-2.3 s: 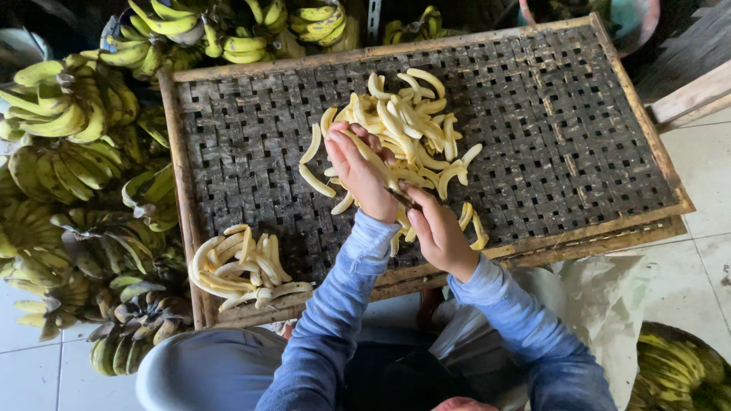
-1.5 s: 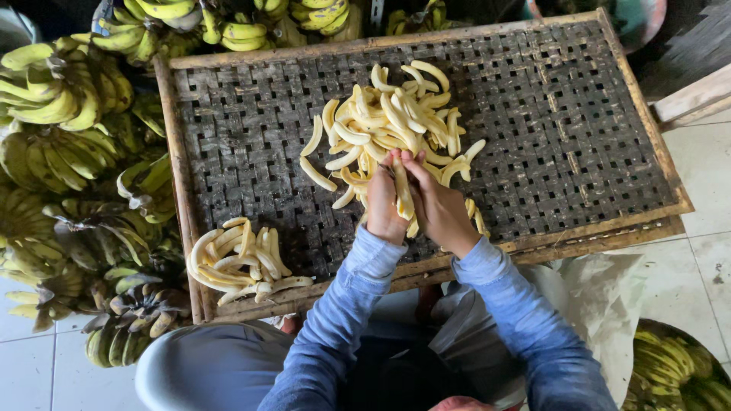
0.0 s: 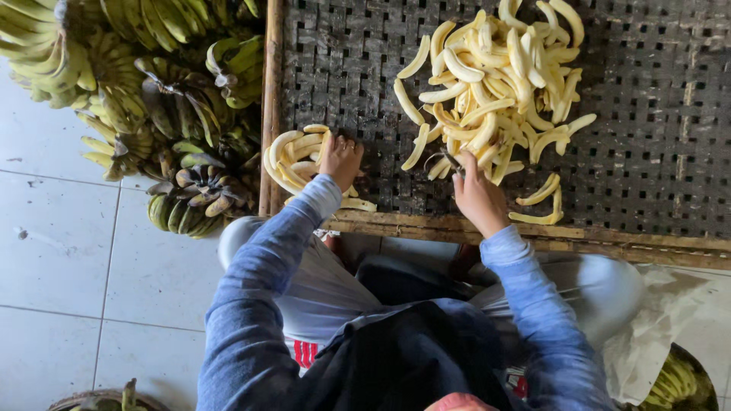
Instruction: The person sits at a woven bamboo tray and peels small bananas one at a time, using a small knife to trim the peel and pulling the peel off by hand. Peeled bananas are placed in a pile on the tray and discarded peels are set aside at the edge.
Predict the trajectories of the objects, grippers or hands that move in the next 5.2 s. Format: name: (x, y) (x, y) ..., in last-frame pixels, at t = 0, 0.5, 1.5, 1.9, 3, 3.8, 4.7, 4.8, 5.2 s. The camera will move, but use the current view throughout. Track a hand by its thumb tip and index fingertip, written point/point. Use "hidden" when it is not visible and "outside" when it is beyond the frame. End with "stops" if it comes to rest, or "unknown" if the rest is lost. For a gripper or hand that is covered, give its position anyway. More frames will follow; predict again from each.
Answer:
small knife with teal handle: (450, 163) (406, 177) (371, 195) (398, 202) hidden (480, 134) (438, 149) (399, 155) (385, 166)
left hand: (363, 173)/(360, 143) (369, 151)/(371, 137) (372, 168)/(373, 155) (384, 123)/(388, 108) (382, 111)/(395, 108) (424, 123)/(422, 102) (323, 158)/(327, 144) (334, 153)/(330, 144) (357, 100)/(357, 90)
right hand: (457, 176)/(467, 150) (396, 189)/(406, 176) (361, 179)/(361, 175) (401, 165)/(394, 156) (398, 172)/(403, 147) (472, 148)/(493, 131) (412, 156)/(439, 146) (377, 160)/(390, 157) (390, 157)/(378, 147)

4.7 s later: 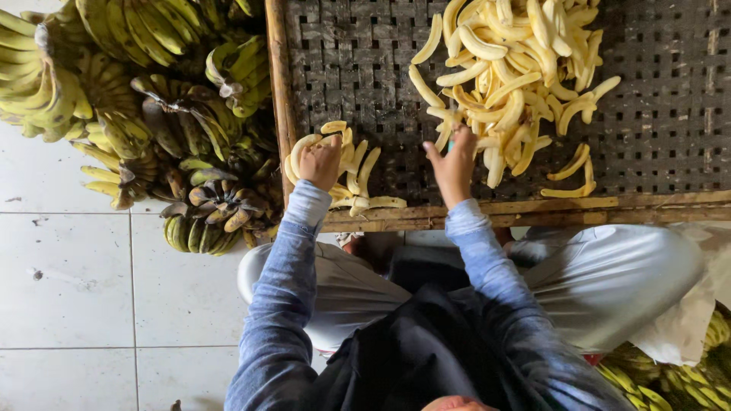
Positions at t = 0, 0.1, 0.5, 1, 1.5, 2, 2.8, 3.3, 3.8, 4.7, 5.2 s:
small knife with teal handle: (452, 130) (412, 142) (405, 157) (394, 152) (390, 145) (390, 143) (389, 140) (377, 154) (430, 102) (393, 152) (386, 141)
peeled banana: hidden hidden (371, 110) (363, 113) (369, 115) (387, 124) hidden hidden hidden hidden hidden
peeled banana: hidden hidden hidden hidden hidden hidden (368, 172) (363, 164) (409, 113) (358, 109) (366, 109)
left hand: (332, 153)/(334, 139) (343, 148)/(339, 139) (369, 92)/(368, 81) (326, 76)/(342, 63) (341, 84)/(355, 77) (373, 100)/(384, 96) (342, 84)/(347, 75) (360, 84)/(363, 83) (401, 105)/(415, 96) (326, 73)/(334, 65) (337, 76)/(349, 70)
right hand: (426, 141)/(453, 128) (390, 150)/(402, 145) (410, 148)/(395, 138) (396, 163)/(390, 135) (393, 154)/(392, 128) (401, 136)/(397, 113) (381, 146)/(389, 138) (357, 159)/(372, 148) (410, 104)/(408, 92) (396, 161)/(385, 136) (393, 154)/(391, 128)

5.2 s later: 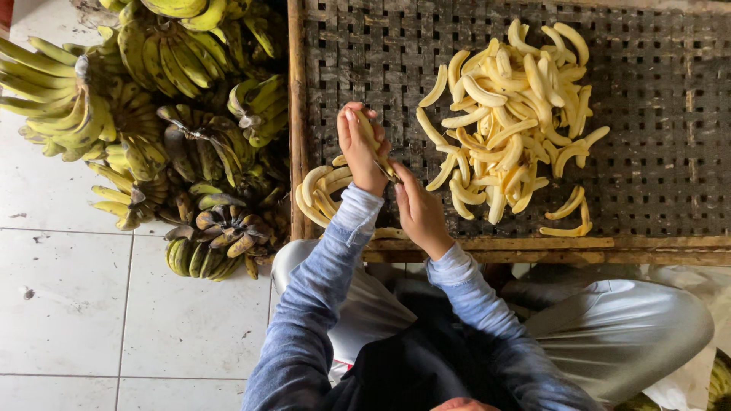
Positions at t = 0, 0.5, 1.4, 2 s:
small knife with teal handle: (392, 174) (387, 194) (382, 220) (426, 208)
peeled banana: (373, 144) (394, 155) hidden hidden
peeled banana: (387, 233) (387, 233) (379, 233) (415, 226)
left hand: (348, 112)/(359, 108) (379, 127)/(390, 124) (354, 105)/(358, 94) (377, 113)/(383, 111)
right hand: (398, 186)/(397, 162) (402, 170)/(403, 143) (385, 235)/(390, 220) (420, 229)/(425, 226)

